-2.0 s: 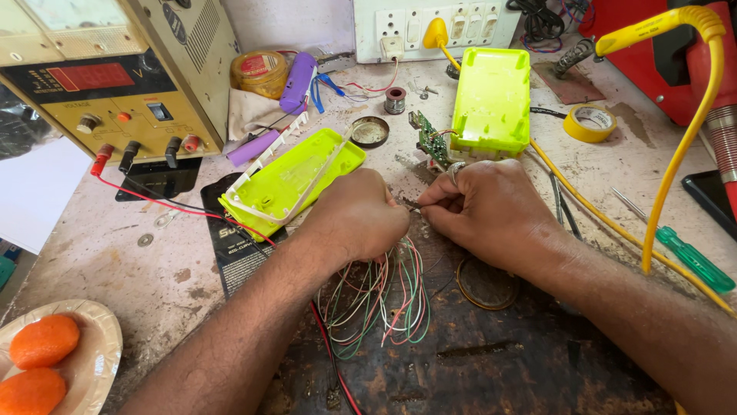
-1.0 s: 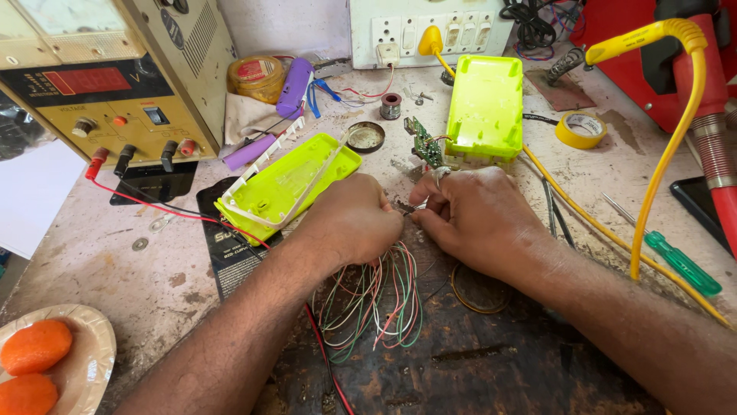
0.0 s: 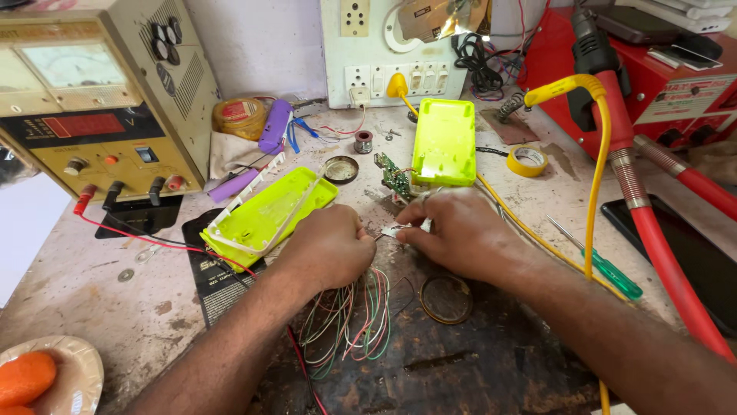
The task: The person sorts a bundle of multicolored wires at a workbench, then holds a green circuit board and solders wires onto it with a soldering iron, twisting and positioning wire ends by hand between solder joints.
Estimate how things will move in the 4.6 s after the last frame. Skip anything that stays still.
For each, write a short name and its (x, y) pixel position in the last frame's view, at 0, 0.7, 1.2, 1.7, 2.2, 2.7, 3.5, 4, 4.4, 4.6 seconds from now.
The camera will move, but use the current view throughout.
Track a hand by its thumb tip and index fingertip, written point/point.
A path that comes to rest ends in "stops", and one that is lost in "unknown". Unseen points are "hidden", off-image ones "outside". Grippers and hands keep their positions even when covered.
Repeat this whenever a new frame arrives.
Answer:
bundle of multicolored wires: (348, 314) (356, 313) (359, 316) (358, 319) (361, 328) stops
short red and black wire pair: (382, 234) (439, 242) (440, 239) (439, 239) (402, 232) (398, 238) (398, 239) (400, 236) (394, 236) (391, 235)
left hand: (365, 238)/(353, 245) (368, 239)/(360, 243) (371, 241)/(365, 248) (371, 242)/(363, 246) (378, 246)/(368, 248) stops
right hand: (401, 233)/(404, 217) (618, 275)/(624, 254) (609, 272)/(614, 254) (489, 265)/(483, 248) (411, 247)/(416, 237) (408, 241)/(412, 230) (407, 244)/(410, 231) (404, 243)/(407, 230) (399, 239)/(405, 234) (397, 239)/(404, 236)

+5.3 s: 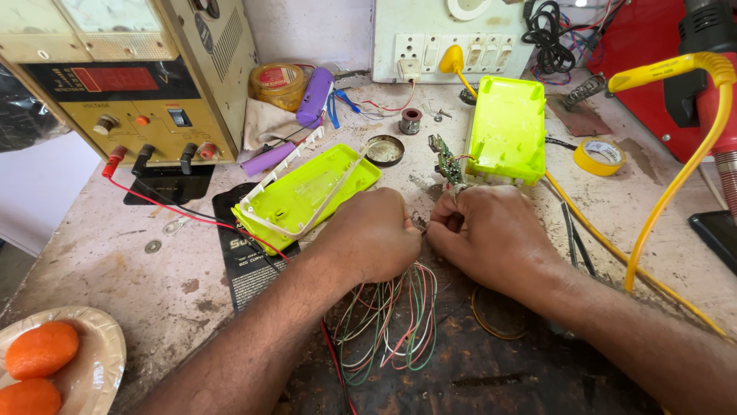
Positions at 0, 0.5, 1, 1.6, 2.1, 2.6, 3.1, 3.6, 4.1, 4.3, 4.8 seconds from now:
bundle of multicolored wires: (388, 317) (384, 311) (379, 308) (373, 309) (375, 309) (375, 310) (377, 311) (380, 313) (376, 314) (365, 313) (326, 211)
short red and black wire pair: (423, 226) (417, 223) (412, 225) (408, 228) (411, 229) (407, 227) (411, 228) (417, 233) (413, 235) (407, 236) (459, 238)
left hand: (409, 233)/(397, 233) (405, 225)/(390, 224) (396, 231)/(388, 238) (391, 236)/(385, 247) (394, 232)/(386, 242) (393, 236)/(385, 241) (395, 238)/(387, 249) (399, 234)/(388, 239) (393, 236)/(388, 238) (391, 235)/(379, 242) (342, 137)/(345, 135)
right hand: (433, 225)/(443, 225) (429, 224)/(438, 223) (421, 226)/(432, 222) (419, 226)/(428, 224) (420, 228)/(430, 226) (421, 228)/(430, 225) (425, 228)/(435, 226) (429, 227)/(437, 227) (424, 231)/(434, 230) (424, 234)/(432, 233) (483, 217)/(492, 210)

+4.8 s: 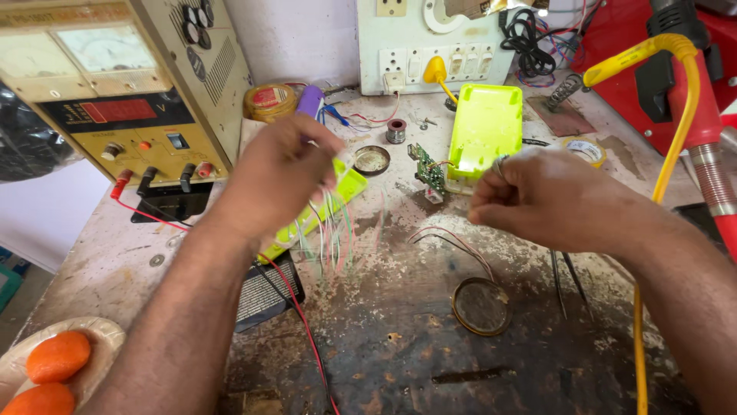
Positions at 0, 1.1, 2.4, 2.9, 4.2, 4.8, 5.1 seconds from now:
bundle of multicolored wires: (320, 219) (291, 142) stops
short red and black wire pair: (455, 240) (421, 233) (453, 199) (447, 220) (447, 183) (428, 231) (436, 197)
left hand: (335, 148)/(338, 147) (375, 177)/(365, 168) (403, 150)/(417, 150) (428, 161)/(439, 158) (450, 195)/(447, 143) (436, 184)/(436, 183) (433, 185)/(432, 182)
right hand: (477, 219)/(487, 211) (439, 243)/(430, 216) (449, 181)/(446, 182) (441, 194)/(430, 192) (465, 177)/(455, 178) (455, 182)/(454, 177) (448, 186)/(449, 174)

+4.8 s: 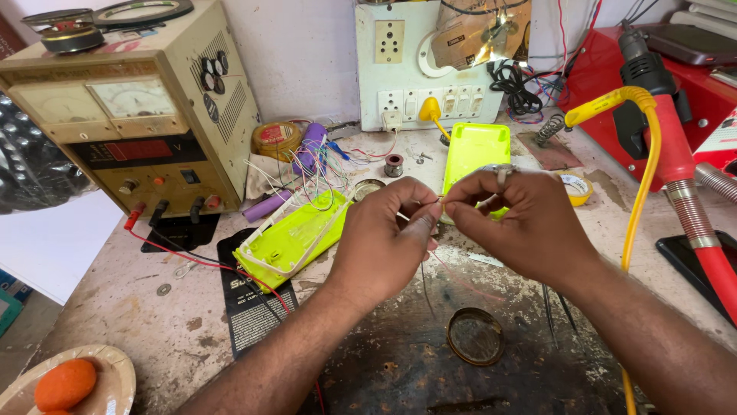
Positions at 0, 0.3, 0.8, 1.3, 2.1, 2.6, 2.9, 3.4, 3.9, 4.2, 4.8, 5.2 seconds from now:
short red and black wire pair: (426, 259) (433, 226) (435, 217) (436, 209) (435, 197) (446, 200) (447, 205) (438, 208) (445, 212) (456, 220) (434, 192) (439, 196)
left hand: (433, 213)/(433, 213) (430, 214)/(429, 212) (434, 206)/(436, 213) (432, 210)/(429, 207) (435, 205)/(430, 212) (439, 208)/(436, 209) (443, 214)/(435, 213) (430, 229)/(426, 215) (439, 225)/(441, 214) (439, 240)/(450, 230) (429, 204)/(425, 210) (433, 208)/(442, 220)
right hand: (451, 212)/(451, 207) (444, 216)/(446, 204) (444, 216)/(450, 202) (446, 216)/(448, 200) (519, 159)/(513, 159) (464, 210)/(456, 199) (463, 215)/(459, 205) (452, 225)/(457, 209) (455, 219)/(463, 206) (483, 181)/(491, 166) (481, 200)/(481, 208) (457, 219)/(451, 210)

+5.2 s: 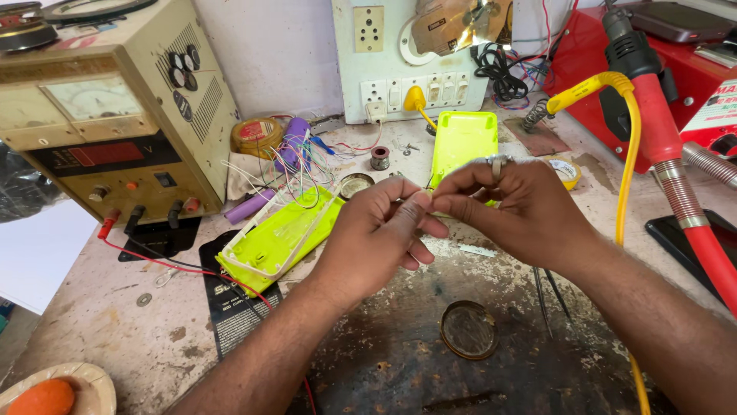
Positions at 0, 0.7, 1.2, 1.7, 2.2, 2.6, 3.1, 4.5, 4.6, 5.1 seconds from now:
short red and black wire pair: (428, 188) (425, 192) (435, 242) (432, 205) (437, 200) (441, 201) (441, 213) (393, 167) (390, 168) (398, 185)
round dark flux tin: (469, 330) (469, 330) (458, 301) (441, 211) (436, 212) (437, 210) (432, 202) (460, 290) stops
left hand: (423, 200)/(432, 212) (430, 209)/(430, 209) (423, 245)/(420, 241) (420, 208)/(412, 207) (428, 205)/(415, 200) (427, 205)/(417, 202) (436, 211)/(431, 222) (387, 179)/(388, 182) (382, 181)/(383, 185) (394, 195)/(389, 190)
right hand: (447, 211)/(441, 201) (445, 207)/(439, 196) (482, 342)/(445, 277) (450, 251)/(429, 172) (444, 253)/(434, 144) (446, 250)/(437, 147) (454, 233)/(454, 134) (490, 311)/(435, 238) (485, 281)/(452, 225) (471, 189)/(485, 163)

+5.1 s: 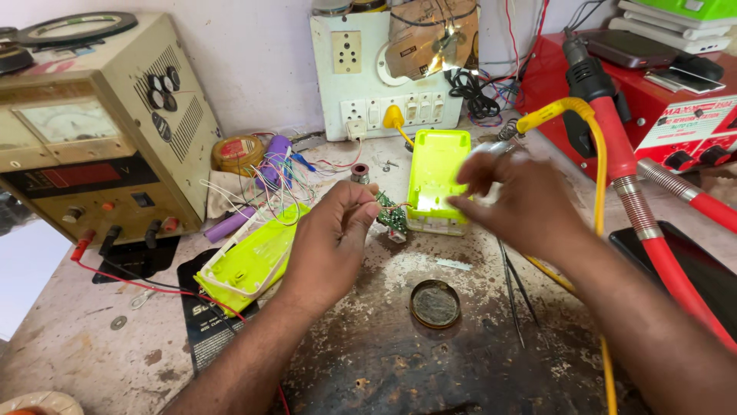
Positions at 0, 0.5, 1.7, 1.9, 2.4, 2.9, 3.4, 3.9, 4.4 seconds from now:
short red and black wire pair: (379, 199) (389, 189) (368, 203) (388, 219) (383, 207) (372, 202) (392, 215) (394, 237) (412, 238)
round dark flux tin: (435, 304) (435, 304) (435, 304) (435, 304) (435, 304) (435, 304) (435, 304) (475, 312) (495, 284)
green circuit board: (391, 217) (420, 217) (393, 245) (403, 251) (401, 247) (407, 244) (420, 252) (429, 259) (441, 267)
lime green plastic case: (440, 175) (434, 168) (440, 173) (439, 173) (450, 193) stops
left hand: (375, 209)/(370, 205) (382, 195)/(384, 193) (361, 211)/(356, 214) (371, 221)/(368, 219) (375, 221)/(371, 220) (370, 210)/(373, 213) (391, 222)/(393, 224) (395, 222)/(395, 226) (410, 234)/(408, 238)
right hand: (450, 202)/(462, 177) (430, 249)/(415, 183) (391, 289)/(383, 218) (402, 308)/(395, 232) (441, 245)/(447, 198) (422, 275)/(440, 241) (446, 281)/(452, 256) (462, 329)/(484, 279) (449, 298)/(481, 272)

